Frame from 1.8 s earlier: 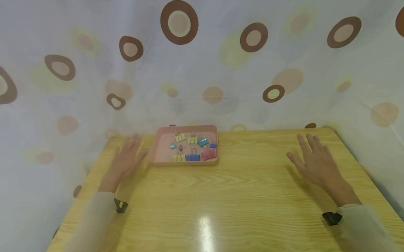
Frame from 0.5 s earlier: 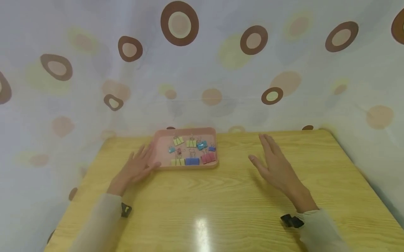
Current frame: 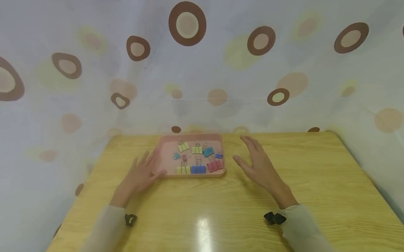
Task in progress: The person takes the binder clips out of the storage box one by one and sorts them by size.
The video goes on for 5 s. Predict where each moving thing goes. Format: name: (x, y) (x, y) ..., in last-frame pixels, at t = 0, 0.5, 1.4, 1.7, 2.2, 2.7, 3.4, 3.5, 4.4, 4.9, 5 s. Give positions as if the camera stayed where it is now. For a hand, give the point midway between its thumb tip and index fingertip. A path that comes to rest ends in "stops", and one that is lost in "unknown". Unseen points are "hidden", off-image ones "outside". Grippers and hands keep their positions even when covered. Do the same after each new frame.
large pink binder clip: (215, 166) (216, 170) (216, 170) (216, 171) (215, 173) (216, 169) (229, 155) (230, 153) (242, 148) (242, 151) (242, 151)
right hand: (240, 146) (225, 156) (216, 169) (216, 172) (216, 171) (218, 165) (233, 152) (235, 149) (249, 145) stops

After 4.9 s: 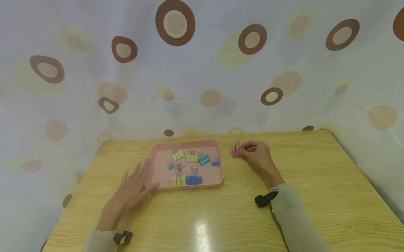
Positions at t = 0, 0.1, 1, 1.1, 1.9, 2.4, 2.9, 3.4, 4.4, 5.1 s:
large blue binder clip: (194, 180) (194, 180) (194, 180) (194, 180) (194, 180) (194, 180) (194, 180) (193, 180) (196, 175) (217, 161)
right hand: (244, 148) (244, 148) (245, 149) (245, 148) (232, 147) (214, 158) (203, 167) (198, 175) (202, 171) (223, 157)

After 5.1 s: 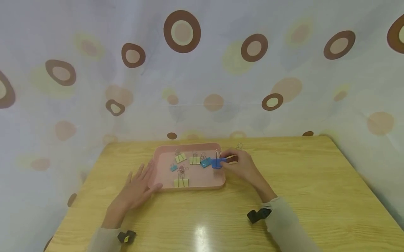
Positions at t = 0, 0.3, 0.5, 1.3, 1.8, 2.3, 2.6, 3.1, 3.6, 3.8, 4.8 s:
large blue binder clip: (218, 163) (231, 154) (239, 151) (259, 148) (259, 153) stops
right hand: (225, 159) (237, 151) (245, 148) (265, 146) (265, 151) (265, 151) (266, 149) (264, 142) (249, 144) (240, 147) (201, 165)

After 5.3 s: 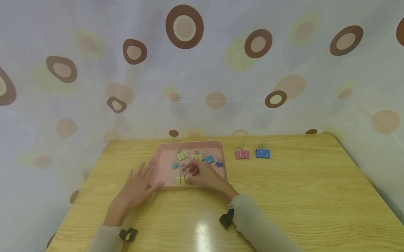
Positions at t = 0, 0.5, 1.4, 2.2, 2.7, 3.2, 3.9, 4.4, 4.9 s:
large yellow binder clip: (182, 181) (183, 181) (188, 171) (204, 167) (216, 165) (231, 157) (259, 147) (280, 145) (284, 149)
right hand: (191, 173) (190, 179) (195, 167) (211, 164) (222, 161) (238, 154) (265, 144) (284, 142) (292, 146)

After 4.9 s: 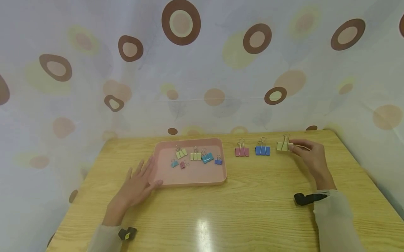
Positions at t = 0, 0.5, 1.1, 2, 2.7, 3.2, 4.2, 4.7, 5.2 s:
right hand: (292, 143) (290, 146) (290, 146) (283, 140) (263, 143) (248, 148) (215, 151) (210, 155) (210, 159)

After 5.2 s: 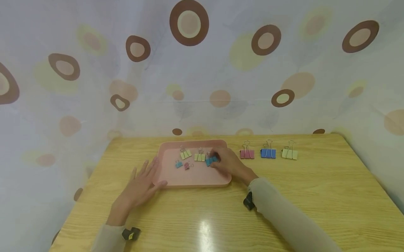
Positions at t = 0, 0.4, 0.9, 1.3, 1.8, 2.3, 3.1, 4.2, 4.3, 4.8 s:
medium teal binder clip: (211, 160) (212, 160) (219, 155) (225, 160) (233, 159) (244, 161) (249, 170) stops
right hand: (214, 160) (215, 158) (222, 154) (229, 157) (238, 158) (248, 158) (254, 166) (256, 160) (257, 158) (243, 158)

